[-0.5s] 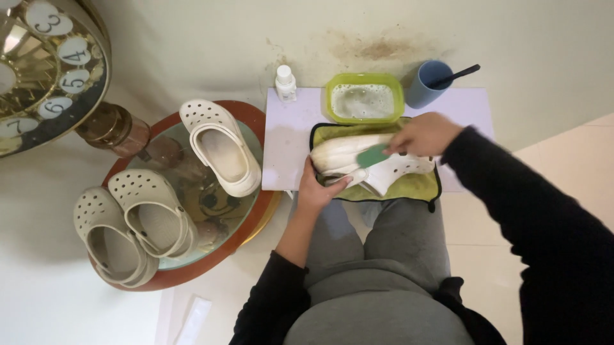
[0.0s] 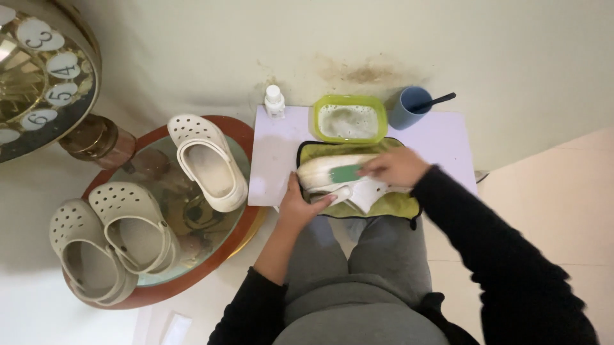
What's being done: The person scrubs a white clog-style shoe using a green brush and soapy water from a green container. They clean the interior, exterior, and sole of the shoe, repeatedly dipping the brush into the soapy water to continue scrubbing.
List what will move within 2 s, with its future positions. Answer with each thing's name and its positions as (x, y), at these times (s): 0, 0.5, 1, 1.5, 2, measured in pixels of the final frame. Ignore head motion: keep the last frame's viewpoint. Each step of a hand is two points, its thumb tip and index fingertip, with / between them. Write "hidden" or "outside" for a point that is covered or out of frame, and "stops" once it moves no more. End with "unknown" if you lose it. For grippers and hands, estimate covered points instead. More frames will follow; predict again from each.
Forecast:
green scrub brush: (349, 172) (402, 109) (344, 122) (363, 111) (418, 153)
left hand: (333, 200)/(292, 173) (331, 190)/(289, 165) (332, 167)/(289, 161) (332, 165)/(291, 163) (340, 168)/(296, 165)
right hand: (370, 175)/(359, 172) (418, 125)/(408, 105) (359, 132)/(353, 122) (378, 124)/(374, 117) (430, 165)/(427, 167)

